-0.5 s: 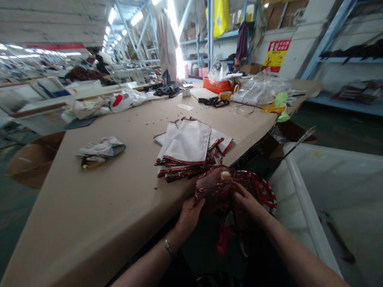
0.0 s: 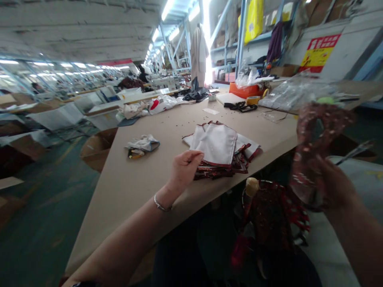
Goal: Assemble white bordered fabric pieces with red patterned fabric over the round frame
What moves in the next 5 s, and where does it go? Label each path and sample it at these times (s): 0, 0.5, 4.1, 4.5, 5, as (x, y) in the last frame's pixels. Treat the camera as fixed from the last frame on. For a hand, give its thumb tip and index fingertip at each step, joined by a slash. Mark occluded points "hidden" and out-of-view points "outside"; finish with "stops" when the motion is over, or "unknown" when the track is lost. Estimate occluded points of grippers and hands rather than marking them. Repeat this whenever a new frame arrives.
white-lined red patterned fabric sleeve: (254, 204) (272, 217) (282, 215) (282, 215) hidden
white-lined red patterned fabric sleeve: (215, 144) (215, 145) (235, 197) (273, 126) (272, 214)
white-lined red patterned fabric sleeve: hidden hidden (225, 141) (225, 141) (218, 136)
left hand: (203, 156)/(206, 156) (195, 156)/(199, 154) (224, 197)/(225, 197) (258, 145)/(262, 147) (243, 147)/(243, 147)

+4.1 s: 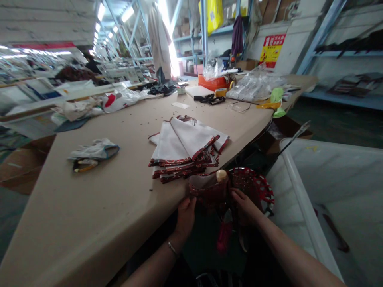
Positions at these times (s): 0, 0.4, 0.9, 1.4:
white-lined red patterned fabric sleeve: (211, 191) (231, 117) (246, 198) (251, 216)
white-lined red patterned fabric sleeve: (194, 137) (194, 137) (187, 132) (193, 140)
left hand: (199, 195)/(201, 195) (218, 138)/(223, 141) (212, 141)/(213, 141) (188, 138)/(189, 141)
right hand: (231, 189)/(227, 187) (235, 137)/(227, 134) (253, 188)/(254, 186) (203, 158)/(202, 142)

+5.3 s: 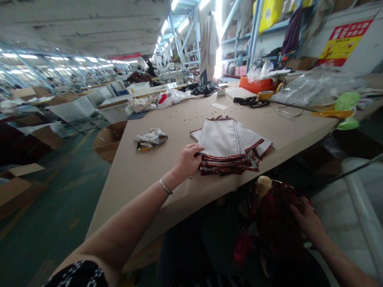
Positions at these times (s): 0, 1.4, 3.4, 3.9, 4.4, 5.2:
white-lined red patterned fabric sleeve: (280, 219) (285, 226) (285, 226) (285, 226) (285, 226) hidden
white-lined red patterned fabric sleeve: (219, 138) (264, 147) (254, 194) (270, 180) (316, 202) (312, 202)
left hand: (199, 156)/(206, 151) (235, 143)/(229, 142) (238, 191)/(236, 187) (256, 195)/(260, 194) (209, 182)/(210, 173) (211, 175)/(215, 176)
right hand: (290, 202)/(293, 198) (283, 171)/(285, 157) unknown

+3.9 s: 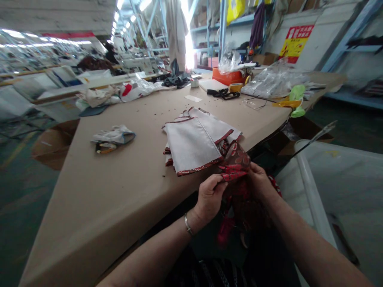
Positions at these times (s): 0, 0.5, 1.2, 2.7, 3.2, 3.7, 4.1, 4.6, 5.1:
white-lined red patterned fabric sleeve: (235, 169) (274, 182) (267, 185) (267, 185) (267, 185) (267, 185) (267, 185) (267, 185) hidden
white-lined red patterned fabric sleeve: (191, 146) (193, 147) (187, 146) (231, 185) (234, 171) (225, 181) (224, 176) (287, 165) (251, 197)
white-lined red patterned fabric sleeve: hidden hidden hidden (211, 128) (211, 128) (211, 128) (211, 128) (206, 118) (204, 120)
left hand: (227, 184)/(230, 183) (180, 179)/(180, 171) (179, 172)/(183, 173) (223, 181)/(225, 185) (225, 175)/(223, 175) (214, 187)/(215, 190) (213, 185)/(215, 187) (233, 125)/(234, 121) (226, 130)/(228, 131)
right hand: (242, 167)/(237, 165) (272, 170)/(266, 170) (213, 156)/(205, 147) unknown

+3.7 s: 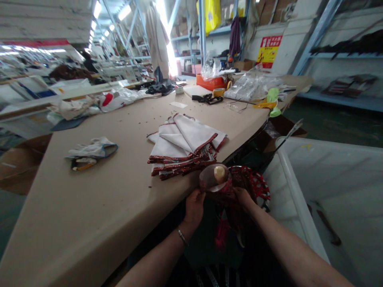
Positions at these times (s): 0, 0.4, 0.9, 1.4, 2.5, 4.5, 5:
white-lined red patterned fabric sleeve: (215, 183) (212, 178) (269, 161) (241, 196) (237, 198) stops
white-lined red patterned fabric sleeve: (195, 133) (195, 133) (190, 123) (188, 125) (199, 188) (214, 180) (220, 170)
left hand: (204, 191)/(205, 193) (200, 189)/(203, 190) (216, 128)/(217, 124) (211, 133)/(213, 134) (187, 212)/(184, 212) (202, 186)/(202, 190) (201, 182)/(198, 183)
right hand: (229, 184)/(228, 190) (223, 186)/(220, 174) (261, 155)/(259, 160) (248, 170)/(245, 167) (217, 229)/(212, 233) unknown

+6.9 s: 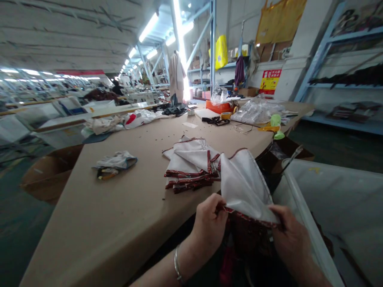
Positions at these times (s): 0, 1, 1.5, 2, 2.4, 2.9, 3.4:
white-lined red patterned fabric sleeve: (244, 188) (231, 197) (232, 208) (219, 201) (228, 170) (252, 219) (248, 224)
left hand: (226, 210)/(226, 213) (222, 188)/(222, 190) (223, 211)/(225, 216) (216, 205)/(217, 204) (219, 179)/(223, 180) (212, 153)/(210, 152) (208, 144)/(206, 147)
right hand: (266, 219)/(260, 208) (227, 184)/(227, 187) unknown

